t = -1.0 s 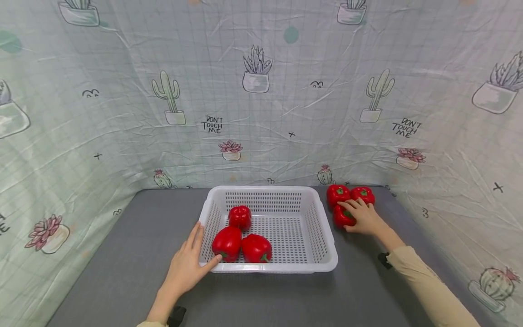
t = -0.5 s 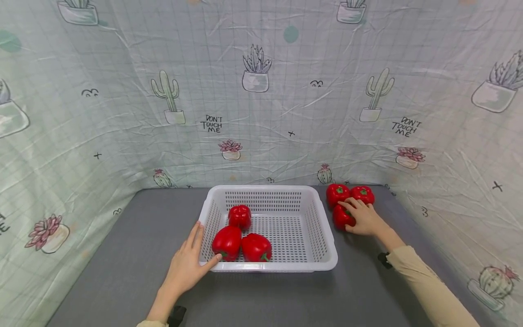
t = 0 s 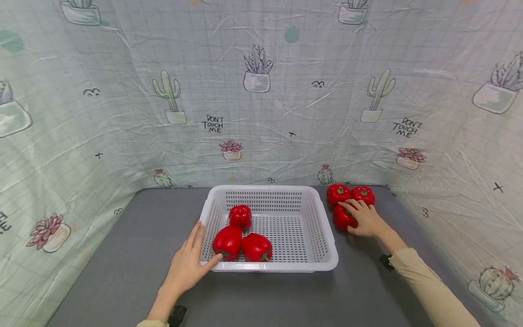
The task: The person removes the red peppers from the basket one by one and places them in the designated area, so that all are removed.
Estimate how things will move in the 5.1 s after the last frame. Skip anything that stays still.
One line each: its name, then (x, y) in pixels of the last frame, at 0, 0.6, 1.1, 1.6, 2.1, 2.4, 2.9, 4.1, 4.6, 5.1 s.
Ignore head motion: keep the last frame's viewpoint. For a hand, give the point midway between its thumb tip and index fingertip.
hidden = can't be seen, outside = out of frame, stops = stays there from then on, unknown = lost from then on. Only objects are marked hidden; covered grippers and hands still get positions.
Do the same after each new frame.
right hand: (343, 216) (338, 211) (332, 206) (322, 198) (295, 197) (278, 199) (256, 215) (256, 256) (263, 246) (263, 248)

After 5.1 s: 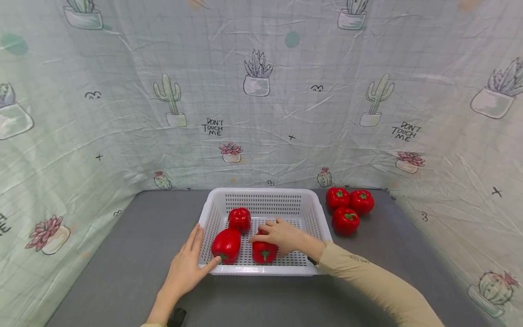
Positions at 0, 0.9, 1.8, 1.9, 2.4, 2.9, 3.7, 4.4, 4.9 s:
red bell pepper: (265, 248) (264, 247) (267, 236) (268, 234) (274, 228) (297, 221) (332, 222) (368, 223) (380, 224)
right hand: (262, 251) (260, 249) (265, 238) (266, 235) (271, 232) (293, 224) (328, 225) (367, 224) (378, 225)

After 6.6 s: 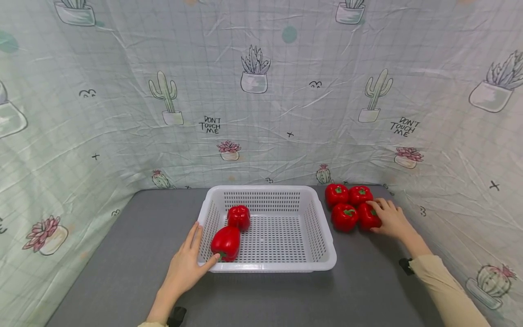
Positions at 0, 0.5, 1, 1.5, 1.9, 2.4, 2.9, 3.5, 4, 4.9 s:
right hand: (368, 217) (366, 215) (366, 215) (367, 216) (361, 209) (343, 202) (311, 198) (268, 194) (240, 203) (234, 224)

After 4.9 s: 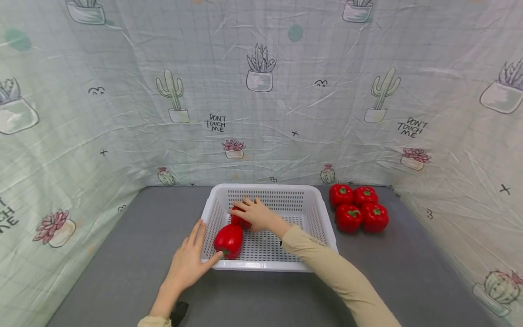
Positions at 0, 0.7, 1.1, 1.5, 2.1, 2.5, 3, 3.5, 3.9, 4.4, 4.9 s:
red bell pepper: (241, 217) (248, 218) (250, 217) (252, 213) (256, 208) (259, 203) (266, 202) (281, 207) (296, 213) (317, 218) (335, 225)
right hand: (237, 222) (245, 221) (246, 220) (245, 215) (248, 213) (252, 209) (263, 207) (278, 211) (293, 216) (314, 221) (333, 229)

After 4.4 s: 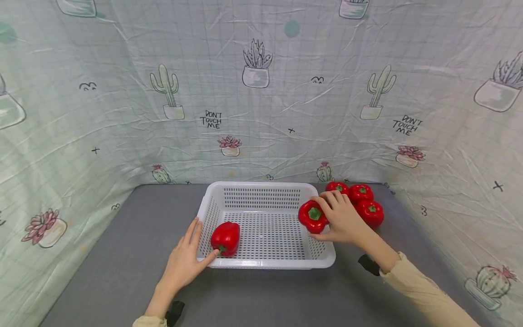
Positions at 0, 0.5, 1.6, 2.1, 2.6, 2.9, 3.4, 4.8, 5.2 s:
red bell pepper: (314, 216) (332, 223) (345, 230) (347, 234) stops
right hand: (311, 219) (330, 226) (344, 232) (347, 235) (348, 236) (348, 238) (344, 237) (343, 236) (335, 229)

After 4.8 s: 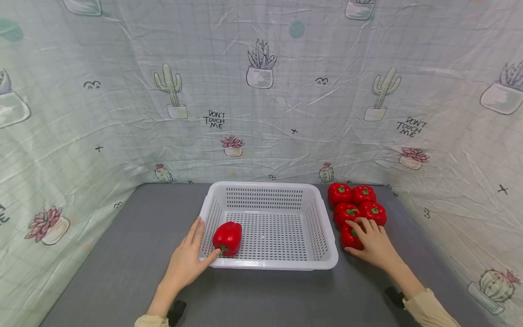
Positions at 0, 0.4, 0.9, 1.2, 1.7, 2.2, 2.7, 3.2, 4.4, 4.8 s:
red bell pepper: (228, 238) (228, 238) (228, 238) (228, 238) (228, 238) (228, 238) (228, 238) (228, 238) (234, 241) (239, 239)
right hand: (346, 237) (338, 231) (323, 214) (308, 203) (275, 198) (245, 210) (231, 227) (224, 238) (229, 246) (232, 246)

